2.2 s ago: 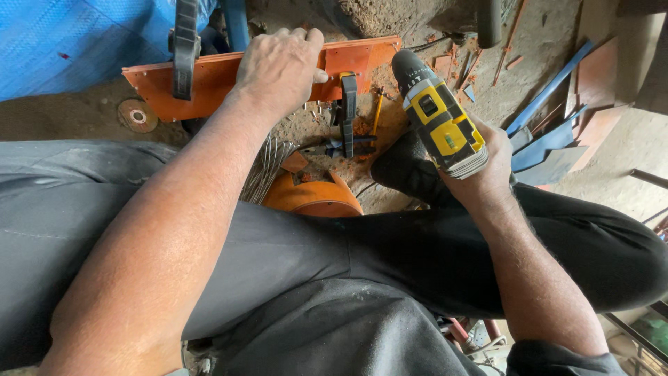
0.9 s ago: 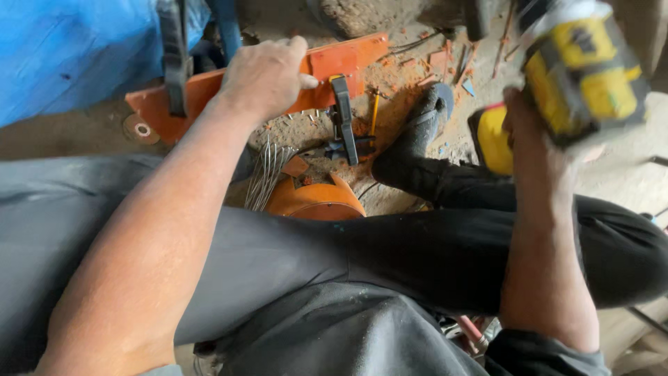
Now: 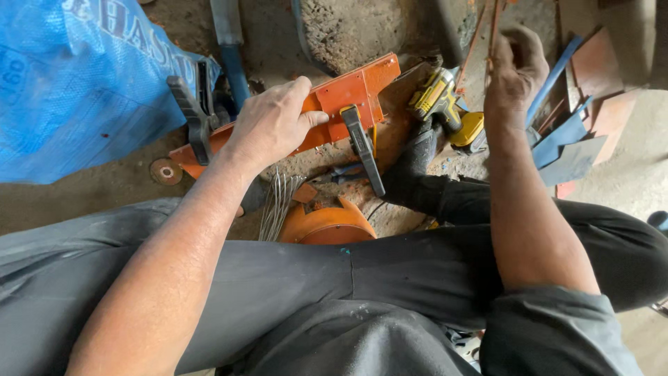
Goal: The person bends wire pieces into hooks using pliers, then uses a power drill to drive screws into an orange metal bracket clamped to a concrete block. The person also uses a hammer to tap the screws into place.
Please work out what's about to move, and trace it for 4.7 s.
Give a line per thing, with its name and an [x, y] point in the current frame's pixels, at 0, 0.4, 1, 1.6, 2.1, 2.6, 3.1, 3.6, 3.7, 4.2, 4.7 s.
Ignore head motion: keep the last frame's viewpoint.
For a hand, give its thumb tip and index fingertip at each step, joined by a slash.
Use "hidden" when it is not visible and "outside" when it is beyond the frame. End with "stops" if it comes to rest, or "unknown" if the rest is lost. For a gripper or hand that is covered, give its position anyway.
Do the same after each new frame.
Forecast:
orange metal bracket: [311, 115] [326, 118] [255, 110] [282, 96] [257, 60] [255, 47] [285, 75] [273, 90] stops
black spring clamp with yellow pads: [362, 148] [374, 159] [354, 64] [347, 86] [304, 50] [284, 21] [353, 74] [341, 88] [337, 88] [335, 93] [329, 102]
black spring clamp: [195, 115] [201, 112] [143, 132] [185, 125] [244, 147] [257, 135] [166, 91] [134, 103] [132, 103] stops
left hand: [326, 118]/[299, 105] [334, 124]/[315, 108] [268, 56]/[255, 14] [265, 58]/[279, 47] [241, 30]/[242, 10] outside [298, 32]/[279, 27] [294, 47]/[261, 45] [292, 46]/[261, 46] [291, 55]/[258, 55] [291, 65]/[256, 68]
right hand: [492, 49]/[498, 32] [413, 68]/[418, 63] [365, 137]/[356, 134] [330, 131]/[324, 118] [328, 146]/[311, 132] [325, 149]/[325, 143] [348, 123]/[344, 122] [340, 119]/[337, 105] [328, 110]/[328, 93] [334, 120]/[327, 109] [338, 128]/[328, 115]

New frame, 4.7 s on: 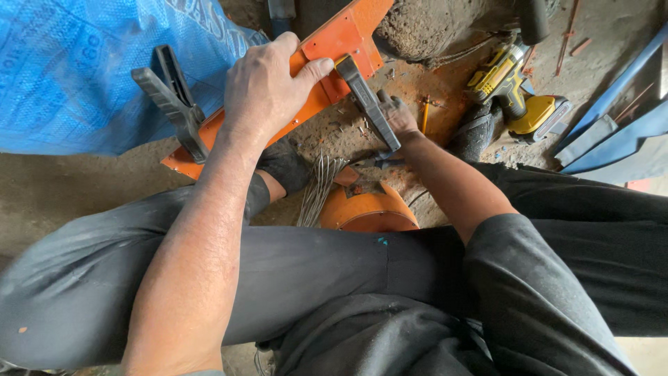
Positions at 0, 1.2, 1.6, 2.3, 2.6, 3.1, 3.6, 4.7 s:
orange metal bracket: [308, 89] [332, 102] [339, 104] [290, 116] [287, 117] [284, 123] [286, 129] [305, 117]
black spring clamp with yellow pads: [366, 101] [389, 122] [399, 127] [396, 132] [397, 132] [401, 133] [402, 135] [395, 136]
black spring clamp: [175, 104] [212, 103] [226, 92] [220, 96] [223, 98] [226, 104] [232, 111] [232, 102]
left hand: [330, 63]/[295, 64] [361, 81]/[323, 83] [377, 85]/[340, 79] [377, 87]/[340, 82] [378, 88]/[342, 83] [383, 87]/[346, 81] [385, 88]/[347, 82] [374, 83]/[344, 86]
right hand: [377, 119]/[368, 105] [410, 122]/[407, 96] [462, 64]/[467, 56] [438, 44]/[440, 40] [439, 46]/[440, 36] [437, 42]/[441, 39] [428, 41]/[436, 44] [503, 10]/outside

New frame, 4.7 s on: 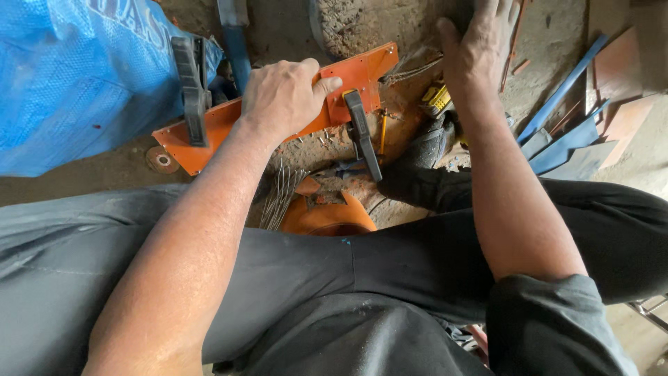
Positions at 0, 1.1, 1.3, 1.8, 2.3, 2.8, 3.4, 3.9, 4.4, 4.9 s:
orange metal bracket: [271, 113] [273, 100] [276, 103] [274, 103] [270, 106] [274, 103] [281, 85] [282, 91] [290, 95] [298, 93]
ball-peen hammer: [470, 16] [438, 74] [416, 87] [424, 78] [413, 78] [423, 67] [457, 39] stops
black spring clamp with yellow pads: [361, 134] [357, 119] [356, 124] [356, 124] [354, 124] [357, 125] [352, 66] [358, 64] [359, 78] [355, 92]
black spring clamp: [192, 92] [182, 74] [185, 80] [184, 81] [183, 82] [188, 81] [167, 98] [182, 105] [185, 99] [187, 96]
left hand: [341, 81]/[310, 84] [331, 70]/[304, 79] [334, 70]/[306, 78] [333, 70]/[305, 76] [333, 68]/[309, 71] [333, 70]/[308, 73] [299, 20]/[283, 20] [291, 17]/[281, 22] [312, 29]/[295, 38] [324, 49]/[292, 58]
right hand: [453, 23]/outside [426, 107]/[438, 96] [414, 110]/[430, 95] [418, 102]/[432, 93] [417, 103]/[436, 96] [422, 94]/[438, 88] [372, 95]/[371, 86] [319, 132]/[298, 126] [354, 142]/[340, 132] [406, 65]/[408, 58]

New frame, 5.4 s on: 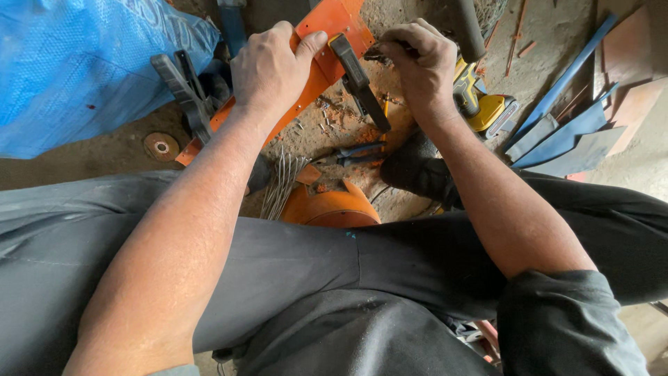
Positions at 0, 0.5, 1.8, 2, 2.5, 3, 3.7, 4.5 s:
ball-peen hammer: [468, 26] [468, 26] [468, 26] [456, 4] [418, 67] [398, 65] [408, 72] [405, 74]
black spring clamp with yellow pads: [359, 81] [355, 81] [353, 85] [349, 88] [342, 88] [340, 79] [340, 85] [357, 77]
right hand: [383, 45]/[387, 37] [377, 36]/[383, 32] [432, 12]/outside [448, 8]/outside [414, 101]/[424, 81] [404, 96]/[414, 74] [405, 94]/[416, 74] [405, 106]/[415, 88]

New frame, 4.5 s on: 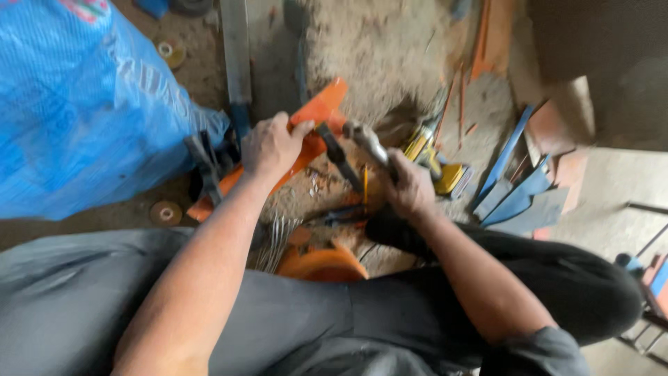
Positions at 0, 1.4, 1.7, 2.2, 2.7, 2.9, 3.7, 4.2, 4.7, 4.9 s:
orange metal bracket: [297, 151] [296, 125] [223, 80] [233, 63] [312, 73] [346, 91] [391, 164] [371, 193] [301, 129] [297, 140]
ball-peen hammer: [376, 149] [411, 63] stops
black spring clamp with yellow pads: [338, 155] [355, 127] [325, 189] [289, 100] [357, 133] stops
black spring clamp: [206, 167] [196, 142] [194, 160] [217, 150] [349, 151] [374, 160] [417, 209] [407, 217] [300, 14] [289, 45]
left hand: [311, 125]/[287, 131] [312, 88]/[285, 96] outside/[184, 1] outside [239, 51]/[260, 41] [265, 82]/[281, 69] [387, 210]/[372, 134] [369, 230]/[374, 208] [261, 58]/[300, 58] [244, 64]/[279, 65]
right hand: [379, 172]/[385, 159] [347, 161]/[356, 143] [322, 211]/[336, 203] [282, 134]/[300, 124] [380, 157]/[364, 134] [424, 164]/[413, 126] [434, 154]/[406, 139] [417, 186]/[395, 157] [422, 161]/[377, 168] [384, 183]/[357, 191]

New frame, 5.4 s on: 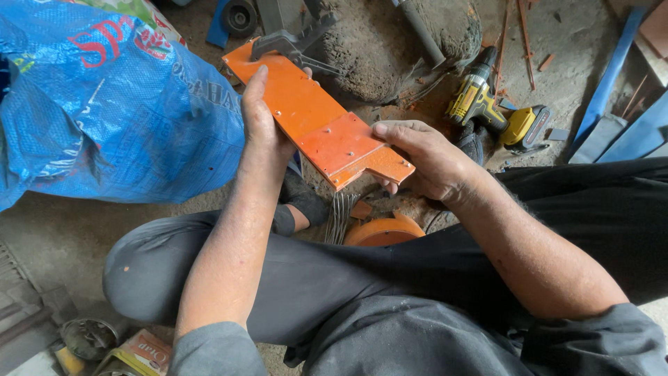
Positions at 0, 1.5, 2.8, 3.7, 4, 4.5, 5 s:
orange metal bracket: [311, 117] [350, 148] [335, 157] [327, 160] stops
yellow cordless drill: [485, 104] [482, 102] [459, 125] [444, 121] [443, 121] [430, 120] [432, 119]
black spring clamp: [292, 47] [389, 137] [379, 150] stops
left hand: [259, 69]/[287, 63] [367, 117]/[353, 105] [364, 123]/[346, 125] [367, 125]/[349, 128] [367, 123]/[350, 126] [369, 125]/[350, 127] [365, 116]/[355, 124]
right hand: [382, 125]/[369, 146] [468, 124]/[493, 95] [436, 150]/[440, 127] [425, 145]/[428, 122] [425, 146]/[427, 125] [418, 141]/[421, 130] [419, 142]/[424, 132]

